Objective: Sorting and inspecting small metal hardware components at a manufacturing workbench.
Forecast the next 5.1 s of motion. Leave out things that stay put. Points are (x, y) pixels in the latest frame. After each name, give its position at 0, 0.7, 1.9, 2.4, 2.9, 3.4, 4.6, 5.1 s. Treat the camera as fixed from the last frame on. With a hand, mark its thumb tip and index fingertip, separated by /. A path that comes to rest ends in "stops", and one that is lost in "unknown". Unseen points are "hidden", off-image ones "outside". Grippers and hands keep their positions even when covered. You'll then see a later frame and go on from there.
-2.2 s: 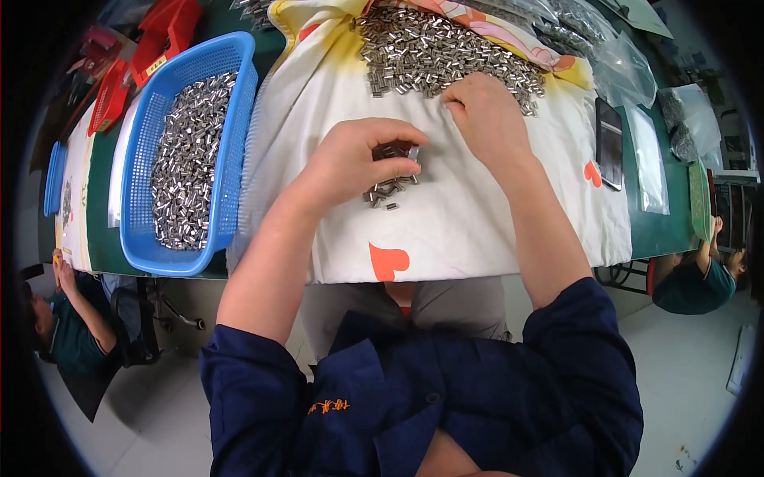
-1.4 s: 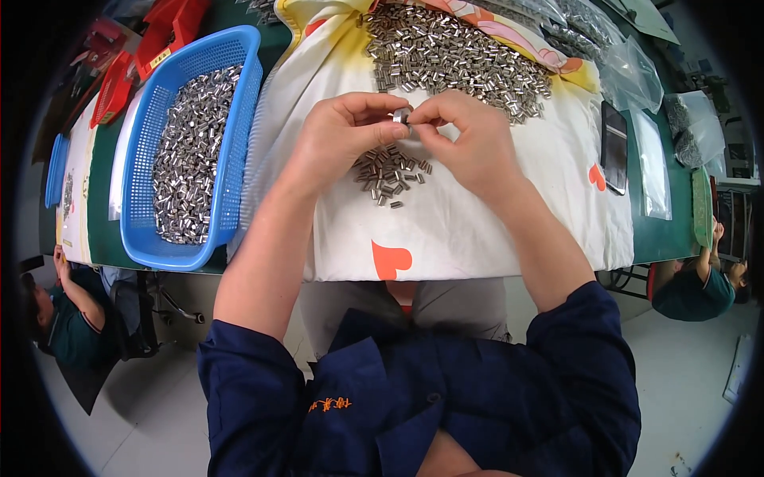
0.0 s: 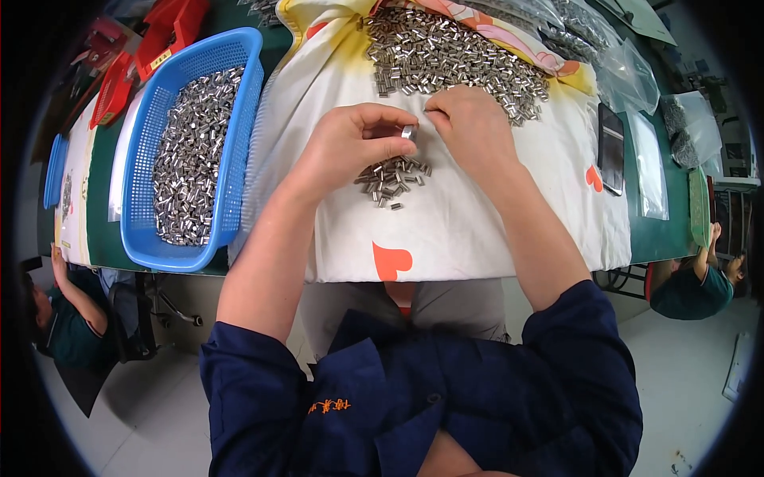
round metal ring gauge: (409, 132) (399, 118) (408, 133) (397, 117) (396, 120) (406, 128) (389, 110) (390, 116)
left hand: (407, 145)/(411, 126) (397, 128)/(398, 106) (406, 143)/(410, 124) (393, 129)/(396, 105) (396, 131)/(398, 109) (403, 141)/(406, 122) (386, 121)/(390, 98) (389, 126)/(391, 105)
right hand: (433, 112)/(436, 109) (418, 129)/(417, 123) (450, 96)/(450, 94) (420, 123)/(416, 117) (414, 130)/(415, 122) (414, 98)/(414, 90) (414, 116)/(409, 109) (409, 123)/(408, 116)

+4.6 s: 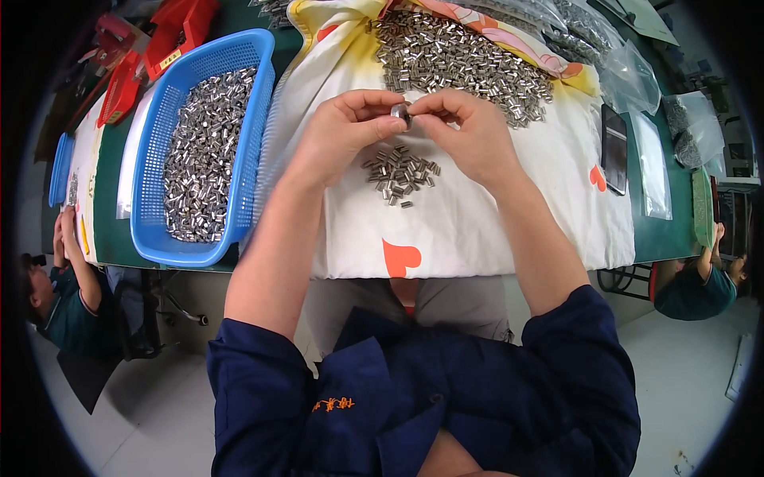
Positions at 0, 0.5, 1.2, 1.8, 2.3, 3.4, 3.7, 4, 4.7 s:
round metal ring gauge: (400, 111) (400, 117) (409, 119) (402, 115) (412, 123) (412, 127) (421, 144) (423, 143) (400, 113)
left hand: (397, 121)/(400, 98) (399, 126)/(401, 105) (406, 132)/(408, 111) (405, 125)/(404, 106) (411, 133)/(412, 115) (412, 138)/(414, 117) (416, 160)/(420, 137) (423, 156)/(426, 138) (400, 121)/(400, 102)
right hand: (424, 117)/(419, 109) (419, 124)/(418, 117) (431, 110)/(429, 104) (423, 123)/(421, 118) (436, 105)/(439, 96) (426, 128)/(429, 121) (418, 97)/(417, 92) (410, 99)/(411, 96) (417, 121)/(416, 112)

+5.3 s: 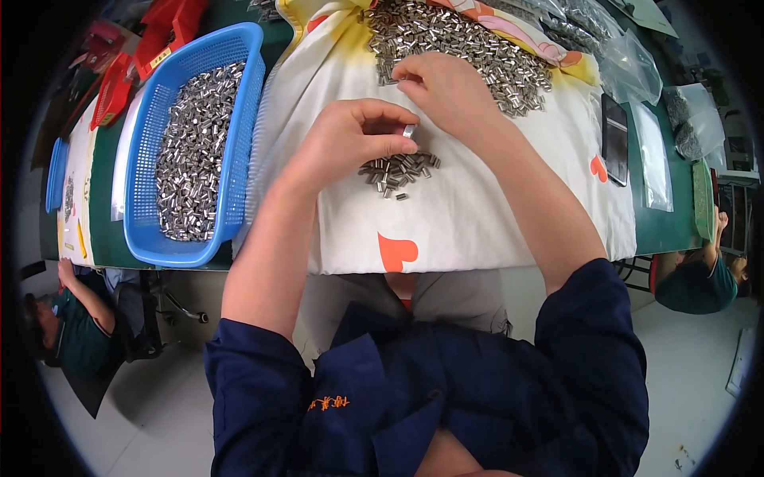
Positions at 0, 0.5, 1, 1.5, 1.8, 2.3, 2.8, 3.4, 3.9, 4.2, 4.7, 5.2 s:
round metal ring gauge: (409, 131) (381, 90) (391, 99) (410, 128) (411, 131) (396, 101) (398, 105) (390, 108) (379, 97) (375, 96) (385, 101) (386, 103)
left hand: (408, 143)/(411, 125) (384, 98)/(383, 79) (390, 109)/(390, 89) (407, 137)/(409, 119) (408, 145)/(414, 124) (392, 105)/(394, 87) (391, 107)/(394, 88) (386, 114)/(389, 92) (360, 91)/(373, 74) (355, 90)/(367, 80) (370, 100)/(376, 86) (366, 94)/(371, 93)
right hand: (408, 85)/(407, 77) (412, 92)/(412, 87) (404, 109)/(405, 101) (419, 89)/(412, 81) (407, 90)/(398, 82) (415, 98)/(410, 90) (414, 104)/(410, 97) (407, 110)/(406, 103) (436, 97)/(432, 92) (431, 93)/(426, 80) (402, 118)/(398, 96) (399, 113)/(392, 98)

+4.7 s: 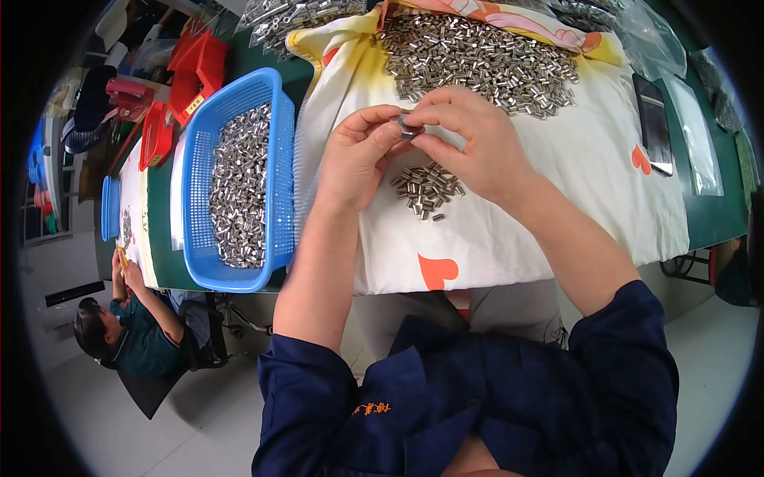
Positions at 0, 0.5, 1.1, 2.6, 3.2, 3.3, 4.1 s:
round metal ring gauge: (407, 125) (409, 127) (407, 123) (450, 112) (578, 158) (579, 158) (591, 174)
left hand: (393, 125)/(397, 110) (389, 120)/(394, 117) (409, 135)/(409, 111) (457, 123)/(460, 107) (578, 167)/(581, 144) (578, 172)/(583, 147) (584, 189)/(592, 170)
right hand: (425, 140)/(416, 119) (421, 135)/(412, 121) (427, 127)/(421, 118) (482, 114)/(470, 105) (592, 153)/(570, 132) (592, 154)/(571, 134) (603, 164)/(585, 155)

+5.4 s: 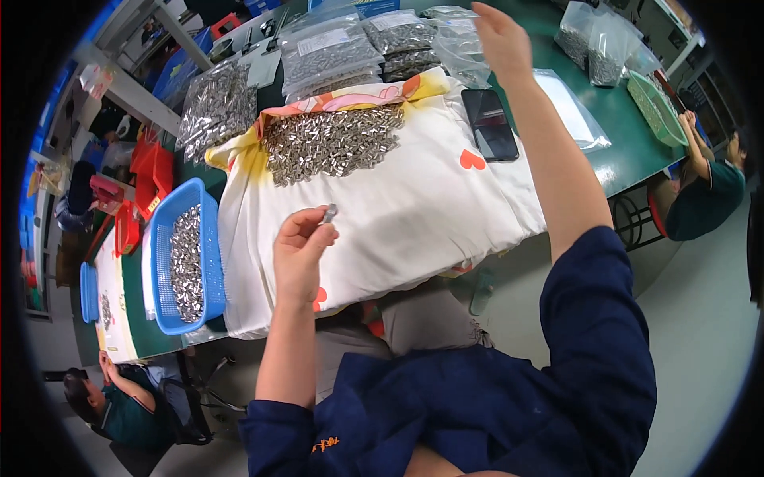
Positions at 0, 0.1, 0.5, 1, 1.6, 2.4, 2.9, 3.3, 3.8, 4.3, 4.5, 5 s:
round metal ring gauge: (331, 213) (308, 219) (342, 255) (277, 260) (260, 225) stops
handful of small metal sleeves: (291, 240) (291, 240) (291, 240) (291, 240) (293, 255) (304, 262) (304, 265) (298, 267) (347, 309) (332, 316) stops
left hand: (328, 229)/(320, 212) (306, 232)/(301, 215) (341, 264)/(338, 252) (285, 266)/(279, 243) (265, 234)/(255, 219) (338, 298)/(352, 290) (347, 284)/(370, 279) (340, 280)/(358, 276) (342, 284)/(359, 278) (340, 290)/(360, 284) (338, 289)/(352, 281) (334, 285)/(353, 280)
right hand: (478, 21)/(477, 4) (481, 22)/(475, 10) (358, 270)/(340, 241) (338, 249)/(321, 230) (302, 264)/(285, 244) (324, 264)/(316, 241) (330, 267)/(323, 256) (337, 285)/(329, 279) (333, 294)/(317, 285) (301, 280)/(294, 270) (311, 290)/(304, 283) (347, 333)/(331, 332)

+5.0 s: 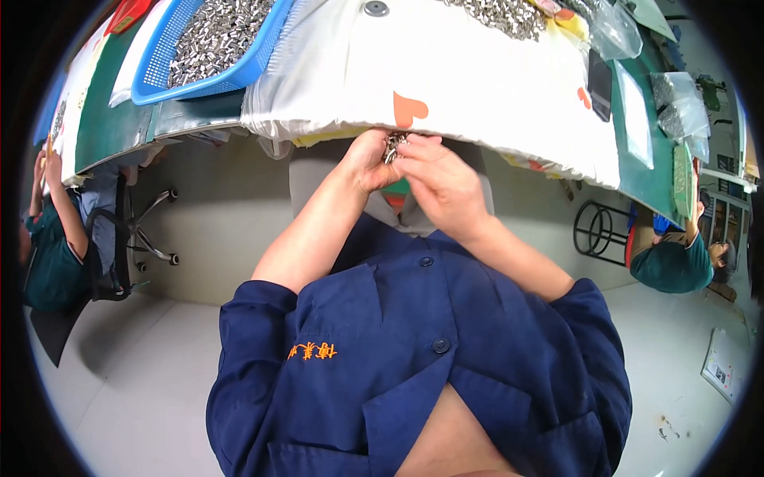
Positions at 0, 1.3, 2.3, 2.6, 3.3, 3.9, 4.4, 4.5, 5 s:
round metal ring gauge: (376, 8) (376, 8) (428, 4) (437, 11) (440, 19) (434, 10) (438, 15) stops
small metal sleeve: hidden hidden (463, 15) (442, 15) hidden hidden hidden hidden hidden
left hand: (399, 118)/(423, 124) outside (417, 10)/(424, 1) (425, 17)/(432, 7) (428, 23)/(435, 14) (423, 16)/(430, 7) (432, 21)/(436, 11) (430, 19)/(434, 10) (432, 23)/(437, 16)
right hand: (414, 173)/(404, 162) (492, 77)/(488, 61) (474, 13)/(471, 11) (451, 18)/(446, 14) (461, 16)/(458, 13) (454, 25)/(446, 22) (451, 21)/(451, 13) (448, 21)/(451, 13) (462, 12)/(463, 9)

